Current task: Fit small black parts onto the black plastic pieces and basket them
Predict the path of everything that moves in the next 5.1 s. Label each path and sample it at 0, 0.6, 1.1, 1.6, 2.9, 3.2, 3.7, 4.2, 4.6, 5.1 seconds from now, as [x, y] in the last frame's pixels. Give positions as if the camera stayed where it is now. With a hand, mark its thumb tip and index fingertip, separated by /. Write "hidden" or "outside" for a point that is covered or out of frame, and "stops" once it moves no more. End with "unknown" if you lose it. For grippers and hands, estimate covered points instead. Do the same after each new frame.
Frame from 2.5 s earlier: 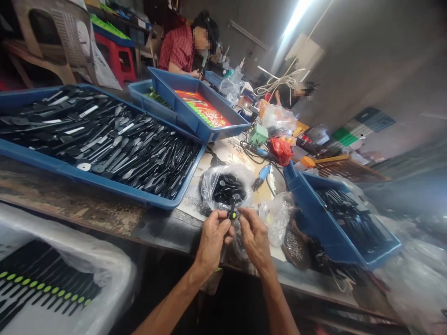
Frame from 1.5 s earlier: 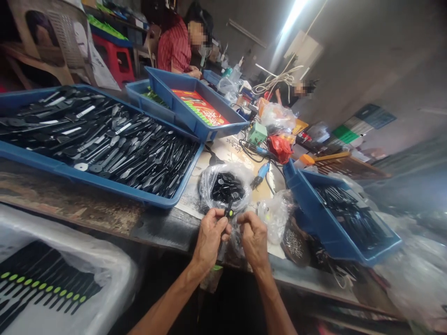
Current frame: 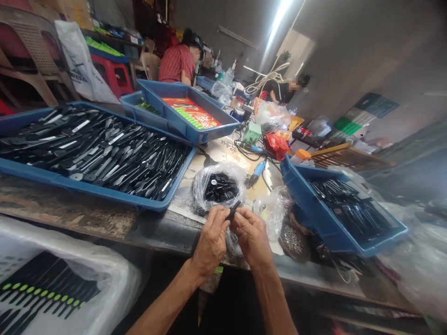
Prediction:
black plastic compass with green dot: [231, 216] [226, 214] [223, 235] [224, 231] [227, 228] [227, 235] [231, 228] [236, 223] [235, 222] [223, 237]
left hand: [227, 221]/[235, 213] [229, 213]/[227, 211] [231, 224]/[231, 223] [227, 225]/[234, 223] [228, 217]/[233, 226] [232, 218]/[230, 229] [231, 222]/[238, 216] [236, 226]/[241, 209] [235, 226]/[240, 209] [230, 225]/[234, 217]
right hand: [236, 213]/[233, 213] [239, 215]/[234, 212] [242, 225]/[238, 220] [241, 229]/[234, 228] [246, 224]/[240, 222] [242, 227]/[237, 223] [238, 227]/[238, 220] [241, 225]/[240, 219] stops

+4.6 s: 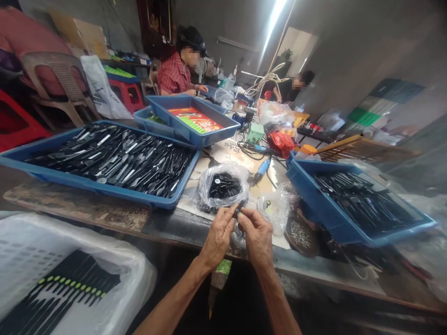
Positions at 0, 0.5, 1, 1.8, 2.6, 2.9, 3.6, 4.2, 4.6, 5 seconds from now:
black plastic compass with green dot: [235, 214] [224, 227] [222, 230] [231, 234] [228, 231] [225, 237] [218, 237] [221, 230] [221, 231] [217, 235]
left hand: [235, 217]/[240, 202] [230, 216]/[233, 209] [228, 221]/[226, 221] [237, 228]/[233, 233] [228, 226]/[238, 223] [227, 231]/[233, 230] [221, 228]/[226, 229] [219, 235]/[221, 243] [218, 239]/[226, 239] [214, 241]/[223, 238]
right hand: [240, 213]/[238, 211] [240, 214]/[237, 213] [227, 235]/[232, 224] [237, 239]/[240, 227] [244, 237]/[246, 235] [232, 246]/[236, 244] [222, 242]/[226, 243] [224, 227]/[226, 218] [223, 228]/[224, 223] [218, 228]/[220, 224]

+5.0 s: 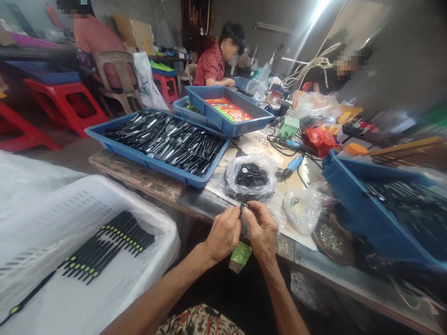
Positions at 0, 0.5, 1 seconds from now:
black plastic compass with green dot: [243, 215] [200, 216] [160, 228]
left hand: [239, 220]/[247, 219] [202, 208]/[204, 210] [159, 219]/[161, 226]
right hand: [245, 208]/[246, 206] [211, 221]/[207, 234] [165, 243]/[167, 251]

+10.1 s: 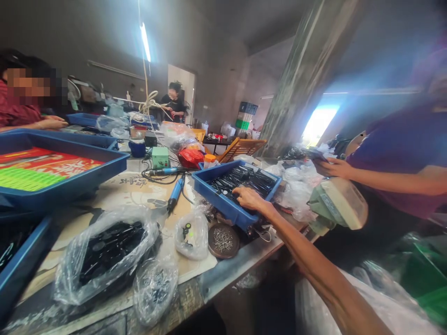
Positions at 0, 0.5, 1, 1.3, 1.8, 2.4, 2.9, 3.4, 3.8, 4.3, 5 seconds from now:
black plastic leg with round end: hidden hidden [10, 323] outside outside outside outside outside outside outside outside
black plastic leg: hidden hidden [209, 243] outside outside outside outside outside outside outside outside
small black hinge part: hidden hidden hidden hidden hidden hidden [151, 276] [140, 310] [142, 312] [141, 312] [149, 332]
right hand: [241, 198]/[233, 193] [241, 199]/[236, 194] [206, 219]/[210, 211] [132, 330]/[144, 318] [163, 280]/[159, 282] [161, 281]/[158, 282] [156, 271]/[152, 277] [147, 299]/[138, 302] [146, 317]/[146, 319] [144, 313]/[148, 319] [152, 327]/[155, 331]

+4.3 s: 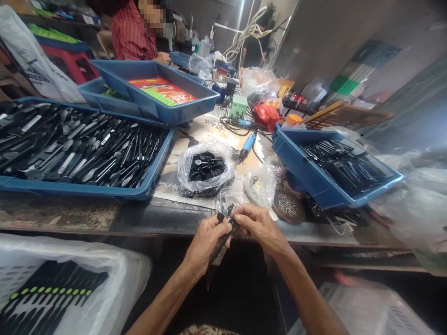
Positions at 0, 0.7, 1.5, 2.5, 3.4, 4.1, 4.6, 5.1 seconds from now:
black plastic leg with round end: [217, 233] [219, 237] [220, 256] [220, 241] [216, 252] [214, 244] [206, 235] [205, 237]
black plastic leg: [220, 246] [223, 251] [222, 260] [222, 245] [218, 254] [217, 246] [210, 237] [210, 238]
small black hinge part: [230, 213] [235, 228] [235, 233] [228, 225] [228, 224] [224, 214] [207, 208] [205, 209]
left hand: [231, 225]/[229, 232] [234, 228]/[234, 238] [231, 230]/[236, 249] [228, 230]/[229, 239] [230, 226]/[229, 235] [223, 218]/[223, 223] [209, 209]/[210, 216] [208, 210]/[209, 216]
right hand: [235, 215]/[233, 220] [238, 226]/[238, 229] [239, 230]/[239, 232] [230, 225]/[231, 227] [230, 229]/[228, 224] [234, 220]/[229, 216] [209, 252]/[216, 250] [210, 252]/[218, 256]

